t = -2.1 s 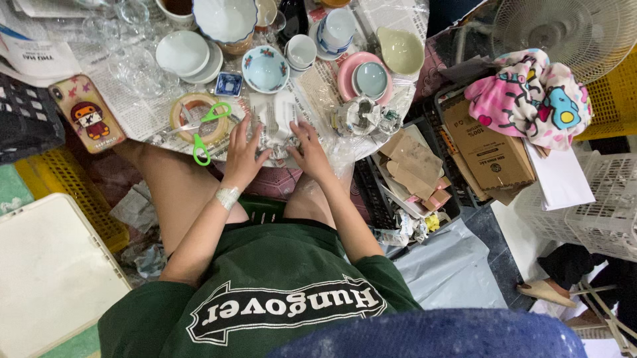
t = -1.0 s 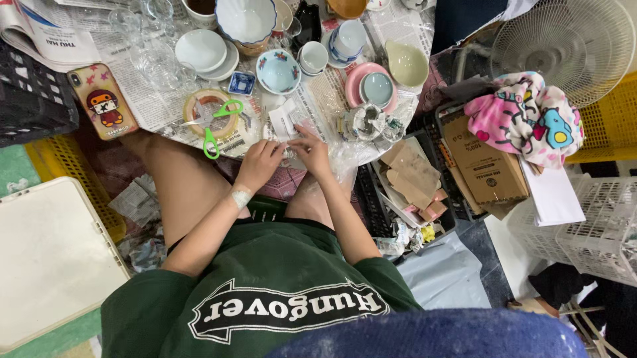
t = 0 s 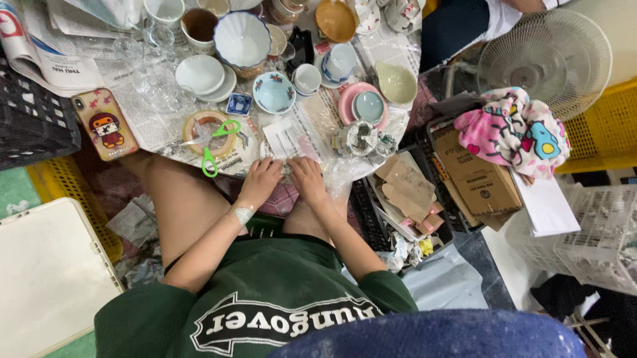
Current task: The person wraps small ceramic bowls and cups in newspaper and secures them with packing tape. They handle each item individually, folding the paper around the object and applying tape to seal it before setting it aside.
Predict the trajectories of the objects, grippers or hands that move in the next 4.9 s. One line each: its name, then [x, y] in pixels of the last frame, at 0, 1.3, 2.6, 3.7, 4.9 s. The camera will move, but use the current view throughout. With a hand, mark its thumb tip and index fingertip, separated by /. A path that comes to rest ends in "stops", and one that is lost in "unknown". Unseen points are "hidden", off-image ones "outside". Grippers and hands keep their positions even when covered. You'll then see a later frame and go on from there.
small item in newspaper wrapping: [285, 143] [270, 152] [268, 151] [265, 153] [271, 157]
left hand: [280, 176]/[280, 165] [270, 175]/[272, 166] [273, 172]/[256, 134] [273, 175]/[256, 134] [273, 159]/[267, 136]
right hand: [292, 173]/[289, 158] [285, 155]/[279, 138] [279, 159]/[275, 153] [272, 144]/[272, 129] [277, 161]/[277, 141]

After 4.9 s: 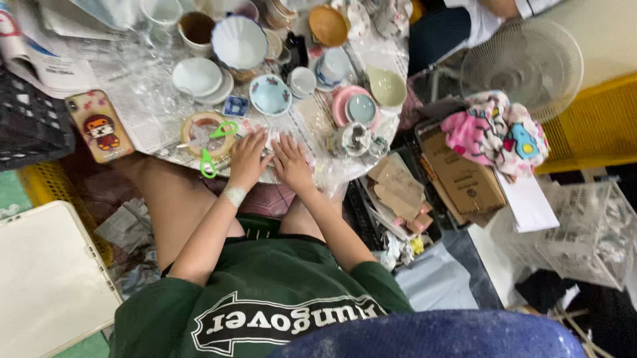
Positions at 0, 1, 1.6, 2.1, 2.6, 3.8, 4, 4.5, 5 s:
small item in newspaper wrapping: [270, 152] [269, 136] [280, 141] [282, 141] [278, 136] [267, 144] [268, 145] [270, 152] [269, 153]
left hand: [272, 154]/[265, 131] [270, 154]/[263, 134] [275, 149]/[274, 134] [273, 146]/[274, 134] [270, 148]/[256, 124] [274, 163]/[249, 130] [268, 146]/[253, 131] [257, 143]/[253, 141] [254, 146]/[255, 141]
right hand: [275, 156]/[275, 137] [273, 140]/[278, 134] [294, 145]/[299, 135] [292, 149]/[297, 149] [287, 146]/[297, 128] [283, 148]/[266, 130] [286, 149]/[267, 134] [287, 153]/[267, 139] [288, 155]/[268, 142]

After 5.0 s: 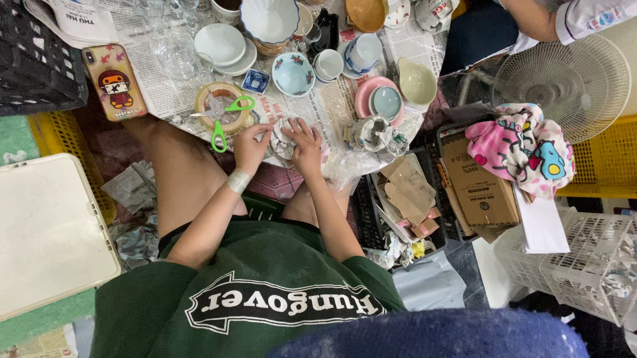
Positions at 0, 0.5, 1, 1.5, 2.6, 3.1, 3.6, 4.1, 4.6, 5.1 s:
small item in newspaper wrapping: [283, 141] [285, 141] [280, 141] [266, 143] [286, 134] stops
roll of yellowish packing tape: [223, 107] [223, 107] [223, 107] [221, 103] [242, 125] [251, 124] [260, 134] [286, 146] [298, 149] [274, 147]
green-handled scissors: [223, 118] [223, 118] [223, 118] [226, 109] [199, 127] [170, 132] [187, 125] stops
small clear glass: hidden hidden hidden [183, 97] [183, 97] [203, 105] [209, 99] [198, 78] [190, 89] [190, 89]
left hand: [269, 133]/[270, 128] [276, 144]/[276, 128] [284, 144]/[275, 128] [251, 132]/[246, 115] [188, 134]/[185, 111] [215, 114]/[211, 91] [230, 97]/[201, 77] [211, 83]/[191, 67] [208, 98]/[170, 69] [262, 130]/[277, 119]
right hand: [301, 146]/[284, 130] [301, 146]/[291, 121] [301, 145]/[288, 129] [300, 136]/[286, 125] [254, 116]/[262, 110] [266, 117]/[269, 108] [277, 131]/[284, 127] [305, 146]/[304, 138] [311, 144]/[306, 132] [290, 140]/[287, 129]

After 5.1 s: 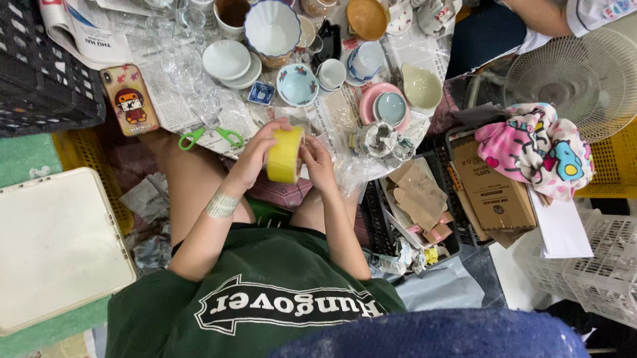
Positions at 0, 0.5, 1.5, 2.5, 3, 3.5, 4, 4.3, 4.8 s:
roll of yellowish packing tape: [286, 154] [286, 151] [247, 142] [262, 142] [277, 143] [245, 172] [195, 148] [204, 156] [249, 140]
green-handled scissors: [209, 133] [209, 133] [209, 133] [209, 133] [209, 133] [209, 133] [229, 135] [265, 121] [321, 151]
left hand: [274, 138]/[288, 127] [283, 136]/[286, 135] [244, 132]/[246, 127] [253, 129]/[258, 121] [286, 133]/[290, 125] [237, 130]/[245, 125] [190, 120]/[197, 115] [199, 120]/[205, 115] [242, 112]/[249, 108]
right hand: [301, 147]/[297, 136] [300, 147]/[304, 130] [262, 133]/[261, 131] [264, 126]/[263, 112] [276, 141]/[275, 124] [245, 137]/[243, 130] [254, 145]/[260, 125] [287, 142]/[289, 133] [309, 149]/[320, 148]

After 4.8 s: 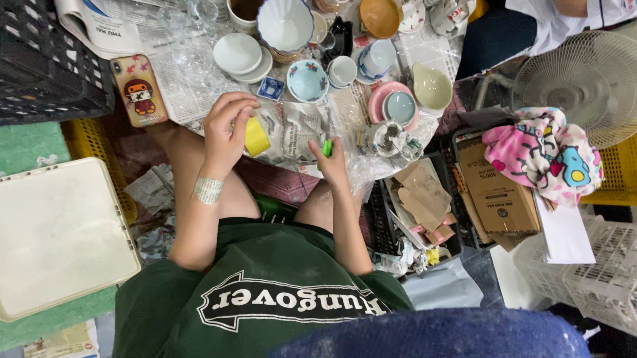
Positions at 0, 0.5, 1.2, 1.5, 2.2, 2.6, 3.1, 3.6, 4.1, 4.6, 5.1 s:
roll of yellowish packing tape: [255, 136] [264, 138] [253, 137] [258, 139] [264, 127] [272, 132] [257, 136] [248, 132] stops
green-handled scissors: [326, 148] [318, 149] [304, 149] [299, 135] [297, 135] [305, 150] [276, 135] [258, 118] [244, 120] [254, 118] [257, 126]
strip of clear tape: hidden hidden hidden hidden [240, 103] [245, 107] [220, 120] [175, 120] [151, 117] [203, 116] [284, 131]
left hand: [248, 108]/[255, 105] [261, 113]/[267, 113] [258, 107]/[263, 107] [265, 108]/[271, 108] [247, 107]/[229, 92] [242, 107]/[228, 87] [217, 126]/[214, 102] [164, 122]/[162, 102] [147, 122]/[140, 106] [203, 113]/[194, 98] [278, 127]/[284, 121]
right hand: [314, 145]/[325, 145] [307, 148]/[311, 139] [311, 153]/[306, 126] [306, 140]/[295, 111] [305, 150]/[298, 126] [309, 165]/[313, 144] [270, 141]/[282, 121] [269, 118]/[265, 102] [256, 126]/[248, 105] [260, 130]/[257, 114] [282, 144]/[285, 126]

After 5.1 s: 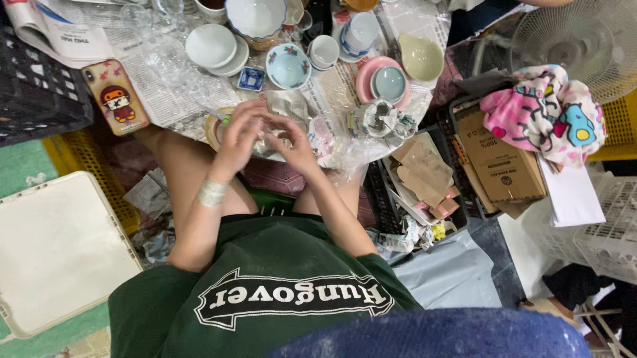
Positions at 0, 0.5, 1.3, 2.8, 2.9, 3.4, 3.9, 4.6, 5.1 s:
small item in newspaper wrapping: [296, 119] [296, 119] [299, 121] [292, 119] [292, 118] [292, 117] [299, 120] [297, 122] [285, 129]
strip of clear tape: [267, 125] [311, 126] [305, 131] [294, 136] [293, 135] [304, 131] hidden hidden hidden
left hand: [259, 121]/[265, 114] [302, 142]/[297, 110] [296, 139]/[294, 121] [296, 144]/[282, 139] [294, 144]/[285, 135] [295, 152]/[289, 125] [297, 153]/[294, 128] [295, 142]/[291, 120] [281, 145]/[283, 137]
right hand: [267, 138]/[268, 119] [329, 137]/[329, 137] [316, 142]/[317, 144] [298, 132]/[305, 130] [298, 134]/[304, 133] [298, 133]/[320, 127] [316, 131]/[317, 112] [302, 135]/[301, 127] [288, 134]/[287, 112]

